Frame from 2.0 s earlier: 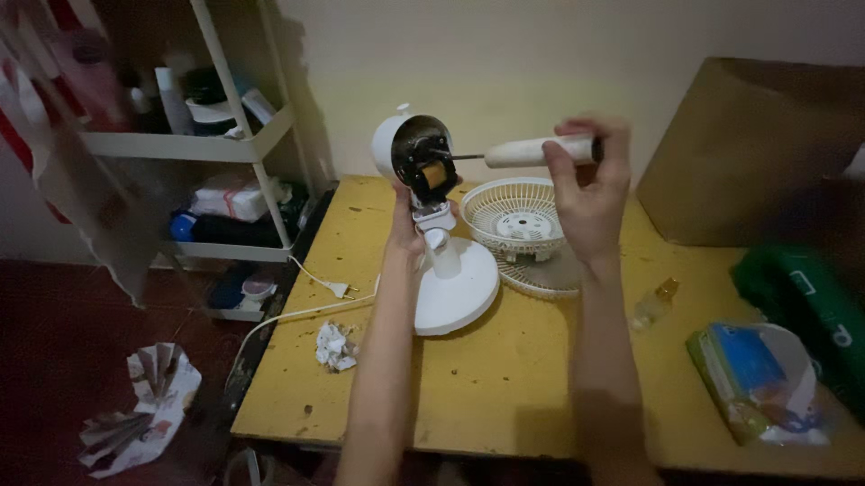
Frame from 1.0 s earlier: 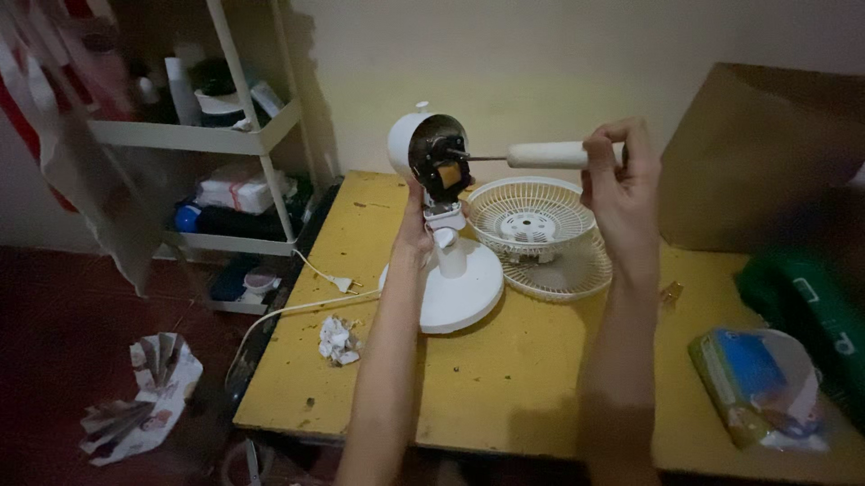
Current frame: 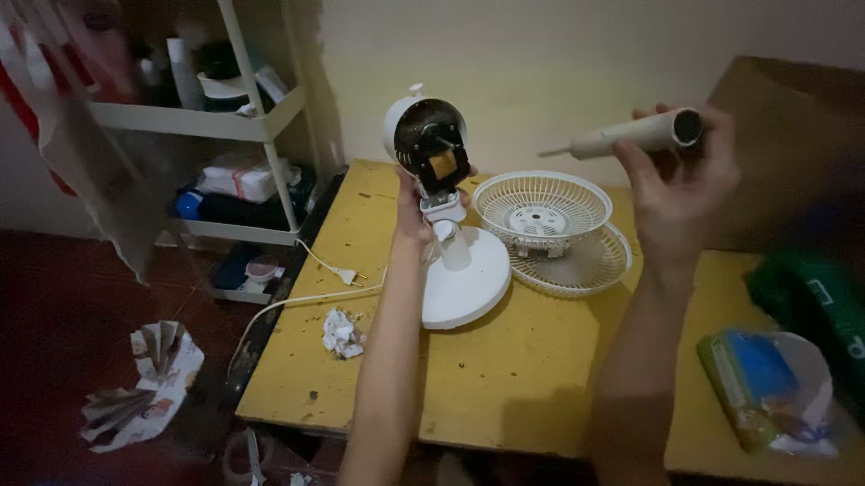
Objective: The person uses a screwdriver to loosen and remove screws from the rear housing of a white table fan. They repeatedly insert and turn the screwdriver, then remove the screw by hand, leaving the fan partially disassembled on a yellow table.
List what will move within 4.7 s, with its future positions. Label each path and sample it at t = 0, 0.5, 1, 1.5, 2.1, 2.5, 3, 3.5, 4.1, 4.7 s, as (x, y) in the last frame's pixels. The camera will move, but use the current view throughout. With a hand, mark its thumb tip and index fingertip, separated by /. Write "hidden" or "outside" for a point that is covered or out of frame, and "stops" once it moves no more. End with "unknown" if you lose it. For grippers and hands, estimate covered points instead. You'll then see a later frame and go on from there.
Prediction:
white-handled screwdriver: (626, 136) (575, 139) (563, 142) (629, 290) (534, 336) (521, 337) stops
left hand: (394, 166)/(453, 154) (394, 164)/(456, 153) (399, 166)/(459, 154) (414, 174)/(454, 171) (418, 182)/(468, 187) (421, 177)/(475, 186) (435, 179)/(465, 180) stops
right hand: (613, 136)/(664, 117) (594, 142)/(637, 131) (576, 148)/(614, 134) (643, 320)/(673, 309) (537, 376)/(537, 355) (527, 343)/(528, 320) (473, 211)/(504, 194) (445, 204)/(458, 191) (448, 191)/(458, 189) (501, 192)/(504, 186)

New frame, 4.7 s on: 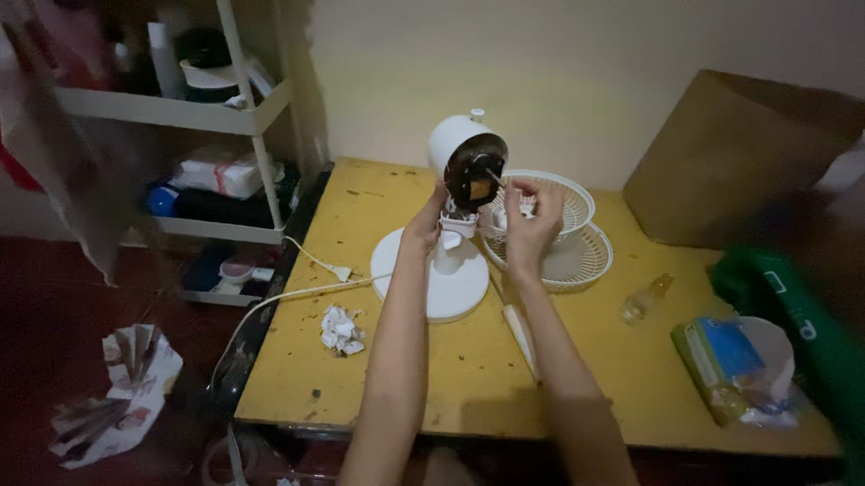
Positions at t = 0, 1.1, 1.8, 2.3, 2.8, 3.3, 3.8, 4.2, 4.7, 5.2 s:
white-handled screwdriver: (515, 328) (515, 328) (548, 322) (575, 239) (558, 231) (568, 230) (560, 238) (549, 242) (547, 249) (504, 293)
left hand: (437, 184)/(459, 183) (440, 184)/(462, 184) (450, 179)/(462, 176) (445, 184)/(451, 174) (412, 179)/(422, 172) (428, 165)/(409, 155) (433, 161)/(416, 153) (419, 192)/(413, 172) (424, 192)/(420, 175) (420, 169)/(438, 169)
right hand: (511, 192)/(514, 187) (502, 188)/(510, 178) (559, 353)/(571, 345) (605, 266)/(610, 238) (591, 246)/(599, 232) (603, 246)/(617, 237) (595, 257)/(608, 246) (572, 266)/(590, 253) (588, 282)/(576, 261) (541, 314)/(512, 290)

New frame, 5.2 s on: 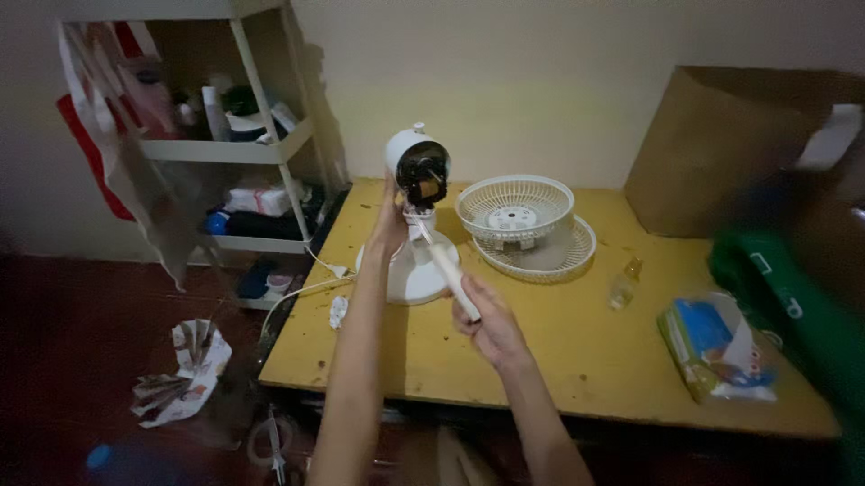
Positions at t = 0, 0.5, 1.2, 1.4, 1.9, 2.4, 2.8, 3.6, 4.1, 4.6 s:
white-handled screwdriver: (447, 271) (458, 239) (454, 237) (455, 238) (449, 222) (461, 223) (463, 219) (462, 221) (424, 327) (436, 324)
right hand: (467, 283)/(451, 268) (462, 257)/(471, 235) (469, 252)/(467, 237) (476, 242)/(457, 235) (458, 244)/(461, 233) (490, 234)/(503, 225) (476, 237)/(485, 222) (486, 234)/(491, 221) (455, 273)/(450, 269) (436, 304)/(451, 288)

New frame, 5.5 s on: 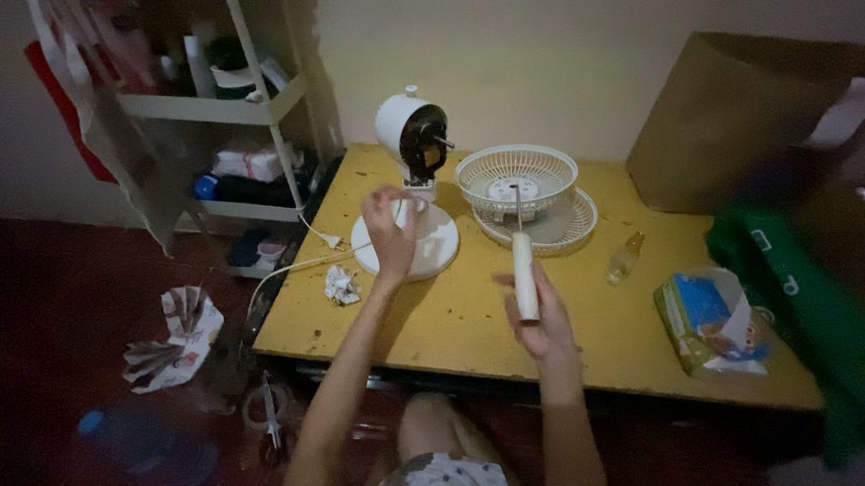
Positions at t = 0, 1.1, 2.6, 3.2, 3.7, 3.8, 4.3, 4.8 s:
white-handled screwdriver: (523, 261) (487, 202) (476, 191) (480, 197) (484, 188) (479, 193) (474, 185) (495, 197)
left hand: (416, 203)/(400, 194) (430, 168)/(383, 140) (405, 161)/(379, 143) (408, 162)/(383, 145) (407, 162)/(380, 145) (407, 161)/(382, 143) (405, 159)/(383, 143) (378, 144)/(390, 136)
right hand: (531, 262)/(507, 243) (510, 226)/(520, 213) (513, 200)/(518, 198) (518, 194)/(527, 187) (506, 201)/(518, 182) (512, 198)/(511, 201) (503, 208)/(502, 195) (506, 208)/(529, 196)

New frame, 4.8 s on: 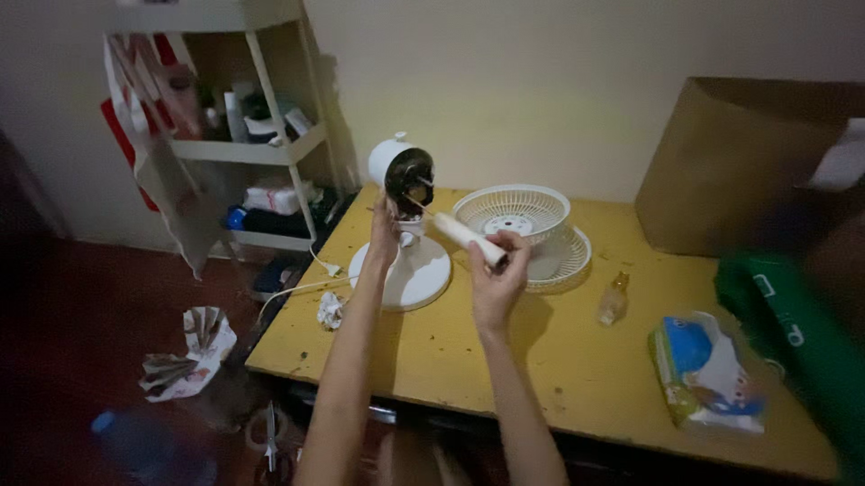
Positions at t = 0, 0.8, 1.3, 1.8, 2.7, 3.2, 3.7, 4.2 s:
white-handled screwdriver: (459, 234) (462, 241) (456, 240) (439, 247) (510, 251) (505, 254) stops
left hand: (382, 192)/(397, 185) (383, 201)/(407, 199) (377, 211)/(401, 213) (423, 245)/(405, 227) (434, 220)/(396, 203) (407, 215)/(398, 207) stops
right hand: (476, 244)/(497, 234) (461, 249)/(484, 243) (460, 263)/(475, 251) (443, 273)/(456, 262) (537, 274)/(547, 269) stops

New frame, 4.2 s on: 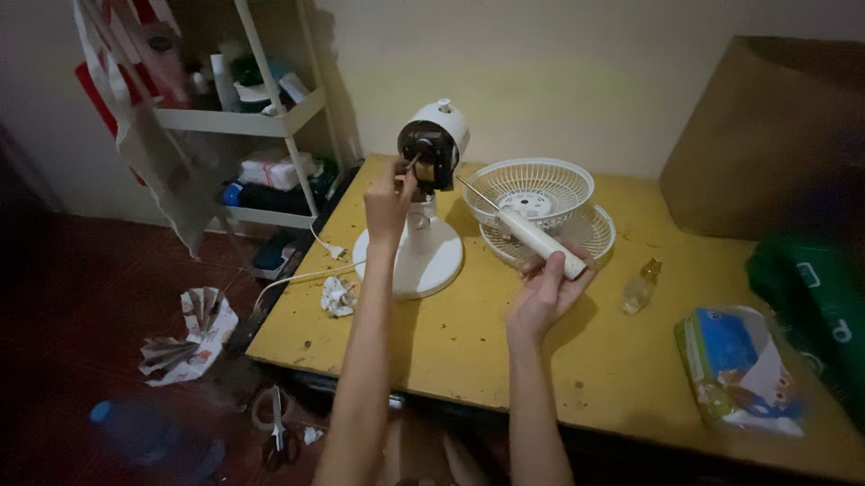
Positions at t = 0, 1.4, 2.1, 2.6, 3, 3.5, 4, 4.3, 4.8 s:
left hand: (410, 173)/(404, 163) (410, 169)/(403, 161) (408, 165)/(405, 167) (392, 173)/(391, 168) (408, 179)/(409, 166) (409, 173)/(401, 165) (407, 169)/(398, 158) (410, 170)/(402, 168) (376, 166)/(398, 163)

